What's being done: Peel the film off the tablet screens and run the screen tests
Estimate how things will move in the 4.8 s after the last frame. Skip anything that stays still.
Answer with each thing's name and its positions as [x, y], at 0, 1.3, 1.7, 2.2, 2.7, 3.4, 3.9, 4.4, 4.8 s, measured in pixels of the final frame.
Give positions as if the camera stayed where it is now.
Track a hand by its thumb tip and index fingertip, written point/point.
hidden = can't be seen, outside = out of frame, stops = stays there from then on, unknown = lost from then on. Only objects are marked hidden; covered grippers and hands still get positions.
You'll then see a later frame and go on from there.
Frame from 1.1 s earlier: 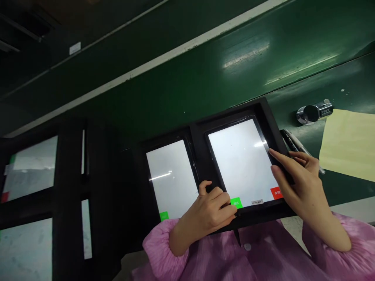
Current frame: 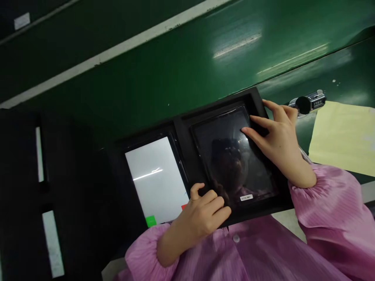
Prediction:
clear protective film with label: [233, 158] [214, 144] [218, 146] [212, 137] [207, 138] [207, 139] [209, 141] [219, 144] [236, 164]
left hand: [218, 202]/[221, 214] [197, 189]/[190, 185] [175, 166]/[174, 177] [164, 154]/[157, 164] [159, 151]/[152, 158] [150, 153]/[148, 162] [153, 156]/[151, 165] [168, 172]/[166, 180] [226, 131]/[235, 119]
right hand: [242, 128]/[245, 118] [248, 123]/[246, 121] [266, 126]/[262, 117] [248, 175]/[245, 173] [243, 176]/[242, 162] [239, 179]/[239, 171] [237, 179]/[237, 168] [266, 162]/[263, 157] [251, 145]/[256, 128]

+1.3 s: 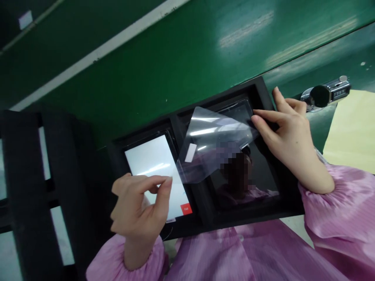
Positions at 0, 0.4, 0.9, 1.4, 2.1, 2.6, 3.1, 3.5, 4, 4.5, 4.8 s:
clear protective film with label: [214, 142] [218, 145] [210, 135] [206, 136] [206, 137] [208, 139] [218, 143] [238, 164] [238, 164] [232, 164] [232, 164]
left hand: [192, 193]/[187, 186] [168, 168]/[167, 181] [154, 155]/[147, 166] [150, 152]/[144, 159] [141, 154]/[141, 163] [144, 157]/[144, 166] [160, 174]/[157, 183] [227, 127]/[238, 114] [235, 115]/[249, 112] [115, 196]/[126, 184] [131, 237]/[140, 214]
right hand: [252, 118]/[250, 116] [273, 122]/[269, 111] [251, 177]/[247, 175] [245, 177]/[245, 162] [240, 181]/[241, 172] [238, 180]/[239, 168] [272, 163]/[269, 158] [254, 144]/[262, 124] [242, 136]/[249, 118] [237, 185]/[231, 166] [265, 190]/[262, 169]

